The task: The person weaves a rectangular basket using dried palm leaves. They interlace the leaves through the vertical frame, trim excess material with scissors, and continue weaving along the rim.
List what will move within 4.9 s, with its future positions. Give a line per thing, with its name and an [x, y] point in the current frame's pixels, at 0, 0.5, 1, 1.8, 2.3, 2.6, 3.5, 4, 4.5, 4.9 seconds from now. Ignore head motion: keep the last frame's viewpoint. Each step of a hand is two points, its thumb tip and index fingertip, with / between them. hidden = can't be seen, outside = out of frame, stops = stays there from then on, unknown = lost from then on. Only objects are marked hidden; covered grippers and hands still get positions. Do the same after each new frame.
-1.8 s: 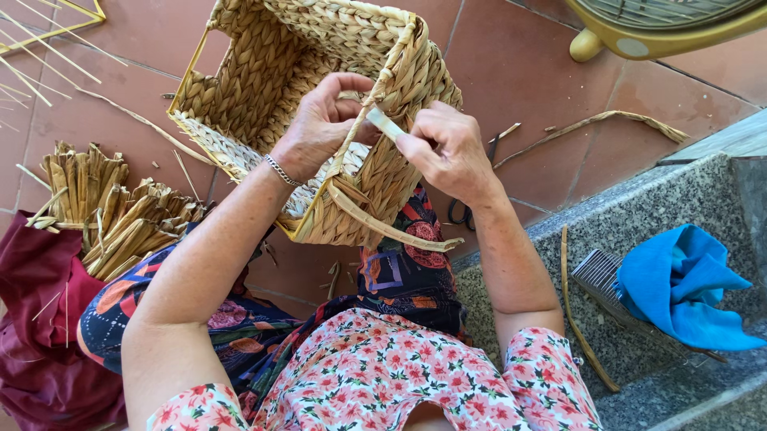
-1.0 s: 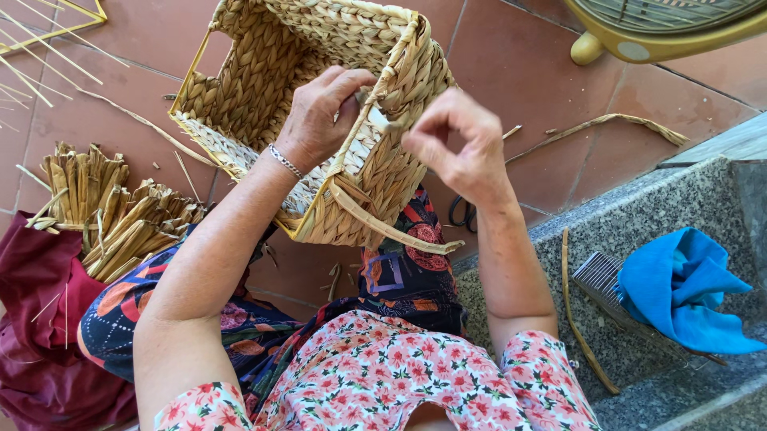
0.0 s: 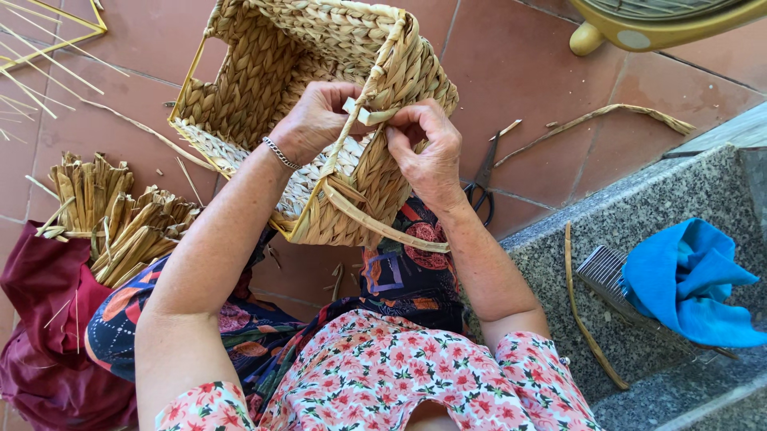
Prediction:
rectangular woven basket: [315, 114] [313, 113] [316, 114] [329, 119] [332, 119] [332, 119] [331, 124] [331, 121] [327, 119] [324, 119]
short dried leaf strip: [367, 115] [368, 119] [369, 121] [405, 147] [402, 136] [409, 151] [402, 173] [393, 154] stops
left hand: [377, 121]/[379, 111] [369, 115]/[373, 112] [375, 120]/[384, 115] [388, 125]/[379, 113] [387, 141]/[368, 114] [387, 144]/[376, 129] [389, 133]/[376, 126] [394, 126]/[387, 115] [399, 115]/[393, 112] [389, 127]/[370, 83]
right hand: [391, 128]/[395, 122] [390, 129]/[393, 123] [390, 134]/[394, 131] [425, 160]/[428, 154] [414, 137]/[416, 150] [431, 167]/[434, 184] [419, 199]/[419, 209] [392, 161]/[405, 180] [392, 172]/[405, 192] [401, 174]/[410, 184]

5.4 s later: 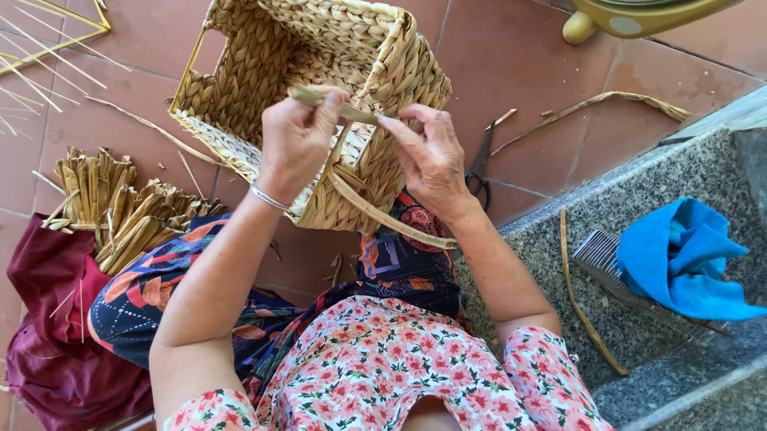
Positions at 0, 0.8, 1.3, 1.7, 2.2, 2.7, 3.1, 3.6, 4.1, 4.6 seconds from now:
short dried leaf strip: [336, 107] [330, 111] [354, 111] [356, 113] [357, 118] [355, 117] [357, 120] [393, 154] [399, 160] [393, 153]
left hand: [344, 96]/[350, 93] [328, 91]/[297, 56] [343, 113]/[344, 106] [359, 125]/[360, 115] [367, 133]/[365, 119] [364, 133]/[368, 123] [370, 135]/[369, 124] [363, 130]/[366, 117] [375, 161]/[368, 105] [367, 148]/[374, 133]
right hand: [395, 141]/[384, 116] [387, 136]/[399, 125] [383, 140]/[397, 137] [382, 142]/[394, 137] [381, 144]/[386, 134] [379, 147]/[384, 133] [382, 139]/[385, 136] [417, 172]/[415, 170] [414, 155]/[407, 161] [404, 178]/[408, 191]

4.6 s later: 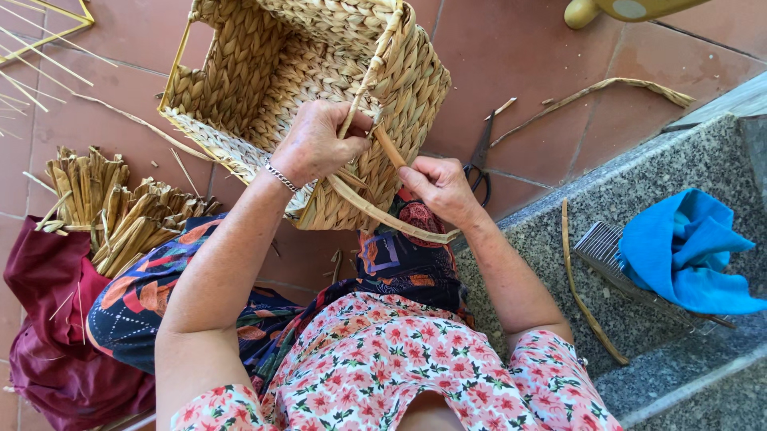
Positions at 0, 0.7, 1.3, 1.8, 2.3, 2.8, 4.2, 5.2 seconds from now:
short dried leaf strip: [391, 150] [347, 128] [359, 132] [351, 133] [354, 125] [362, 134] [387, 162] [354, 134]
left hand: [365, 145]/[372, 129] [360, 145]/[370, 130] [346, 129]/[355, 122] [339, 137]/[340, 126] [342, 124]/[352, 112] [360, 140]/[356, 128] [362, 169]/[358, 120] [333, 151]/[354, 118]
right hand: [402, 175]/[406, 187] [397, 165]/[373, 135] [396, 152]/[383, 129] [386, 133]/[393, 128] [372, 149]/[387, 131] [375, 150]/[390, 142] [400, 163]/[398, 165] [386, 171]/[369, 145]

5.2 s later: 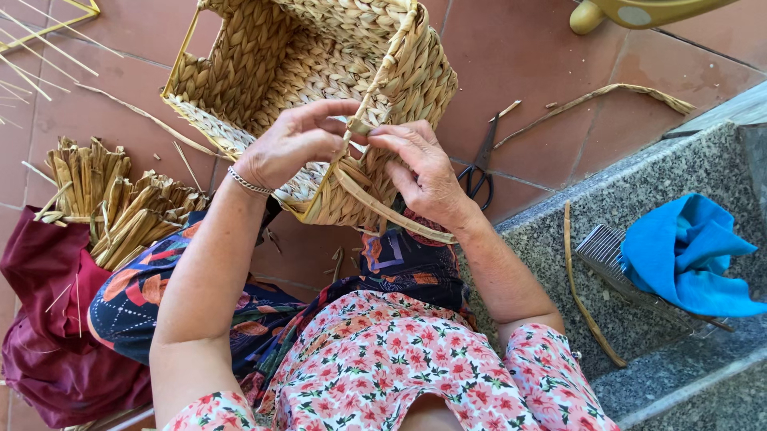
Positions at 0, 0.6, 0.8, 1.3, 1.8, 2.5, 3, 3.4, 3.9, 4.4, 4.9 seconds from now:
short dried leaf strip: [358, 127] [355, 132] [354, 128] [356, 135] [366, 131] [362, 133] [379, 161] [357, 152] [355, 140] [365, 146] [367, 146]
left hand: [336, 144]/[358, 110] [349, 132]/[361, 112] [345, 128]/[354, 98] [338, 129]/[345, 121] [355, 130]/[358, 121] [359, 140]/[366, 118] [361, 169]/[357, 120] [360, 162]/[358, 110] [344, 137]/[357, 134] [353, 149]/[361, 136] [353, 163]/[362, 141]
right hand: [390, 165]/[374, 138] [378, 146]/[354, 123] [383, 149]/[359, 113] [372, 147]/[384, 139] [374, 148]/[387, 142] [372, 153]/[380, 148] [395, 172]/[398, 173] [378, 174]/[376, 166] [385, 158]/[360, 126] [373, 155]/[384, 151] [374, 155]/[385, 150]

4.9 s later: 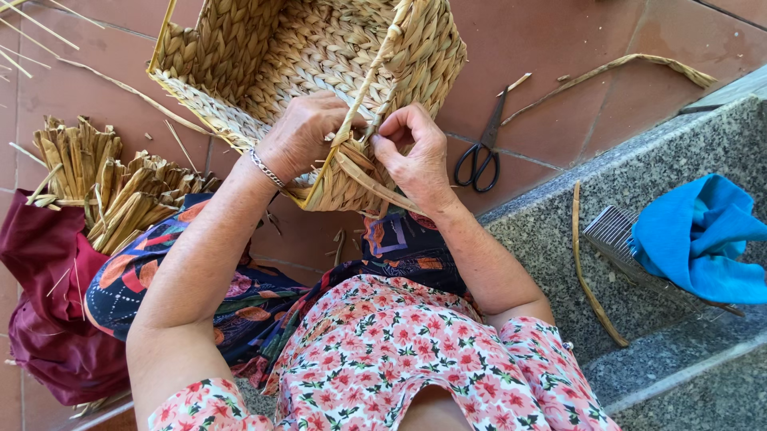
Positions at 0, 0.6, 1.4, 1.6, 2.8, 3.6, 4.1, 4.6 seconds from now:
rectangular woven basket: [309, 79] [307, 79] [308, 80] [307, 78] [309, 81] [322, 81] [329, 83] [331, 84]
short dried leaf strip: [368, 129] [362, 128] [363, 135] [366, 142] [366, 140] [372, 140] [374, 141] [371, 147]
left hand: [353, 148]/[362, 124] [355, 132]/[362, 124] [351, 123]/[364, 120] [348, 154]/[355, 120] [362, 133]/[363, 122] [348, 124]/[364, 135] [363, 137]/[359, 121] [365, 140]/[361, 141]
right hand: [376, 139]/[386, 134] [375, 140]/[381, 134] [377, 147]/[379, 145] [385, 160]/[385, 154] [373, 153]/[385, 139] [377, 153]/[392, 144] [380, 153]/[391, 148] [375, 159]/[383, 148]

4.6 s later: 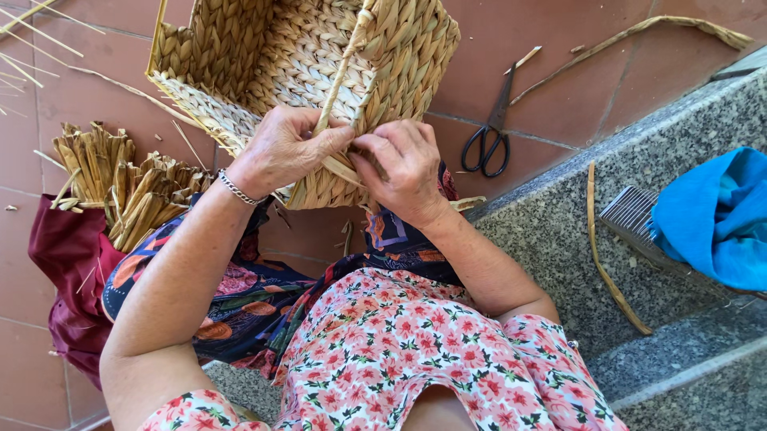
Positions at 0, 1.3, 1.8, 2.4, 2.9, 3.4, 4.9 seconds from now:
rectangular woven basket: [304, 78] [275, 77] [261, 78] [266, 68] [277, 47] [293, 45] [282, 52]
long dried leaf strip: [350, 176] [354, 167] [321, 232] [139, 97] [131, 96] [153, 81] [284, 24]
left hand: [346, 135]/[344, 136] [333, 148]/[326, 108] [321, 155]/[308, 126] [109, 72]/[130, 75] [22, 70]/outside [70, 57]/[143, 65] [338, 108]/[334, 99]
right hand: [357, 155]/[362, 144] [370, 182]/[383, 178] [351, 256]/[350, 249] [330, 124]/[348, 101] [369, 93]/[380, 63] [361, 114]/[377, 78] [352, 115]/[367, 89]

